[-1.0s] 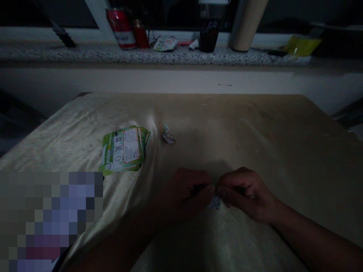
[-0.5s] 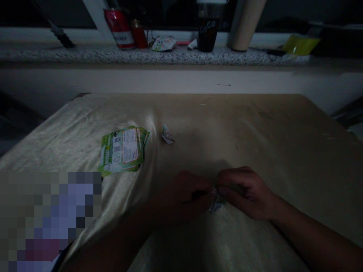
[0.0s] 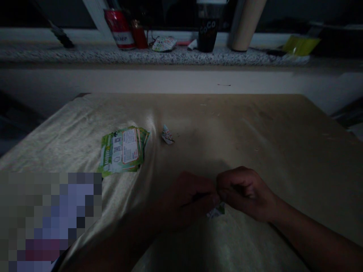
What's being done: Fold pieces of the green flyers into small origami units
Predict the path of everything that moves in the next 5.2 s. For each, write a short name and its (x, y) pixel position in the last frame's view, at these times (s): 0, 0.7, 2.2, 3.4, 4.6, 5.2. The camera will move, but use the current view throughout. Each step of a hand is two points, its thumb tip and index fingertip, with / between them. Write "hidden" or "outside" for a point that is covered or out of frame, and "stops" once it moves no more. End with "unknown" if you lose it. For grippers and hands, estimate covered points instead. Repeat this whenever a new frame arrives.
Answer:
small folded paper origami unit: (216, 209) (219, 187) (212, 185) (212, 182) (215, 184) (215, 183)
left hand: (221, 199)/(201, 210) (213, 186)/(205, 198) (210, 189)/(211, 188) (210, 183)/(210, 187) (210, 184)/(210, 190) (213, 189)/(211, 196)
right hand: (219, 195)/(233, 205) (226, 182)/(229, 189) (218, 189)/(219, 192) (218, 189)/(220, 194) (219, 182)/(218, 185) (220, 186)/(219, 189)

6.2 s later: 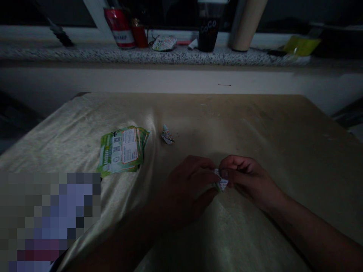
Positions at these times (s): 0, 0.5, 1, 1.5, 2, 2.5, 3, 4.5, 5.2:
small folded paper origami unit: (221, 180) (216, 182) (215, 187) (216, 178) (224, 171) (236, 179) (229, 182) (217, 180) (217, 191)
left hand: (216, 191)/(221, 178) (211, 183)/(212, 184) (210, 183)/(210, 188) (202, 177)/(205, 177) (206, 186)/(209, 190) (230, 208)/(233, 219) (227, 198)/(223, 196) (214, 183)/(214, 192) (217, 185)/(217, 195)
right hand: (220, 173)/(221, 175) (218, 183)/(215, 182) (219, 180)/(218, 184) (231, 169)/(229, 169) (240, 157)/(239, 157) (244, 157)/(244, 160) (235, 167)/(234, 167) (222, 181)/(225, 194) (220, 184)/(227, 198)

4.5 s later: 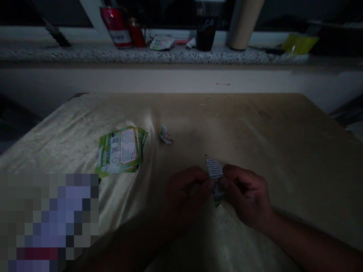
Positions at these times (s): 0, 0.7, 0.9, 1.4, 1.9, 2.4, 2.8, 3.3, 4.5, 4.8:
small folded paper origami unit: (216, 180) (216, 190) (217, 195) (218, 200) (208, 184) (206, 185) (207, 179) (206, 176) (206, 183) (206, 183)
left hand: (213, 183)/(212, 192) (216, 185)/(215, 195) (217, 189)/(217, 201) (222, 194)/(221, 210) (207, 183)/(203, 190) (206, 184)/(205, 185) (205, 193)/(208, 191) (203, 199)/(212, 185) (206, 214)/(211, 197) (199, 224)/(210, 205)
right hand: (221, 180)/(224, 193) (218, 183)/(226, 198) (218, 186)/(227, 202) (219, 186)/(226, 207) (211, 175)/(212, 179) (211, 177)/(212, 176) (209, 173)/(212, 175) (206, 167)/(212, 170) (208, 181)/(204, 174) (209, 185)/(205, 174)

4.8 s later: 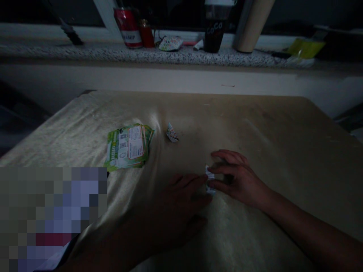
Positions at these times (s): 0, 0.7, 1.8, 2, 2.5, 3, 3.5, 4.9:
small folded paper origami unit: (210, 181) (210, 185) (210, 186) (210, 186) (211, 189) (209, 181) (215, 174) (213, 187)
left hand: (203, 220)/(213, 202) (200, 224)/(215, 206) (197, 227)/(207, 216) (197, 229)/(210, 217) (194, 221)/(204, 218) (202, 175)/(203, 177) (208, 183)/(204, 191) (209, 183)/(209, 189)
right hand: (212, 183)/(209, 173) (215, 191)/(208, 175) (215, 199)/(208, 176) (214, 198)/(208, 177) (214, 215)/(208, 176) (212, 191)/(212, 177) (222, 180)/(223, 184) (220, 180)/(226, 191)

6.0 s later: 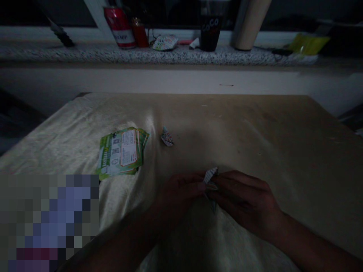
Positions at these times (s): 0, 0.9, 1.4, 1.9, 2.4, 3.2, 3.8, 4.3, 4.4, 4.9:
small folded paper origami unit: (210, 187) (211, 192) (206, 185) (208, 184) (199, 151) (175, 136) stops
green printed flyer: (120, 152) (120, 152) (120, 152) (120, 152) (120, 152) (120, 152) (120, 152) (120, 152) (120, 152) (118, 144)
left hand: (208, 187)/(214, 184) (215, 196)/(221, 193) (210, 188)/(213, 186) (209, 183)/(209, 180) (183, 161)/(183, 148) (174, 155)/(174, 144) (175, 157)/(173, 143) (142, 156)/(139, 144) (137, 160)/(135, 147) (139, 165)/(138, 158)
right hand: (213, 195)/(207, 183) (210, 200)/(212, 196) (214, 196)/(212, 183) (216, 184)/(222, 198) (207, 152)/(212, 162) (183, 140)/(187, 145) (183, 135)/(186, 142) (190, 133)/(192, 146) (191, 134)/(196, 149) (190, 135)/(196, 149)

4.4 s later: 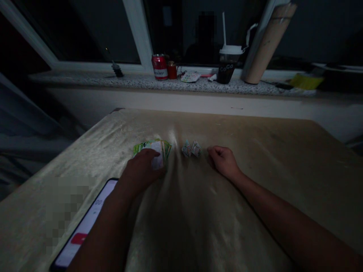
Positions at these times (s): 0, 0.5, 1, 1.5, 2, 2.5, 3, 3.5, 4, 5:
green printed flyer: (152, 150) (152, 152) (154, 153) (165, 147) (221, 141) (232, 159) (239, 174) (225, 154) (224, 158) (236, 175)
left hand: (162, 167)/(159, 155) (162, 171)/(161, 165) (159, 164)/(158, 171) (165, 156)/(163, 158) (188, 156)/(181, 155) (203, 169)/(199, 169) (216, 194)/(225, 184) (212, 161)/(211, 157) (211, 165)/(213, 162) (217, 172)/(214, 165)
right hand: (208, 148)/(211, 161) (208, 149)/(212, 162) (204, 151)/(204, 148) (208, 152)/(213, 164) (209, 148)/(205, 148) unknown

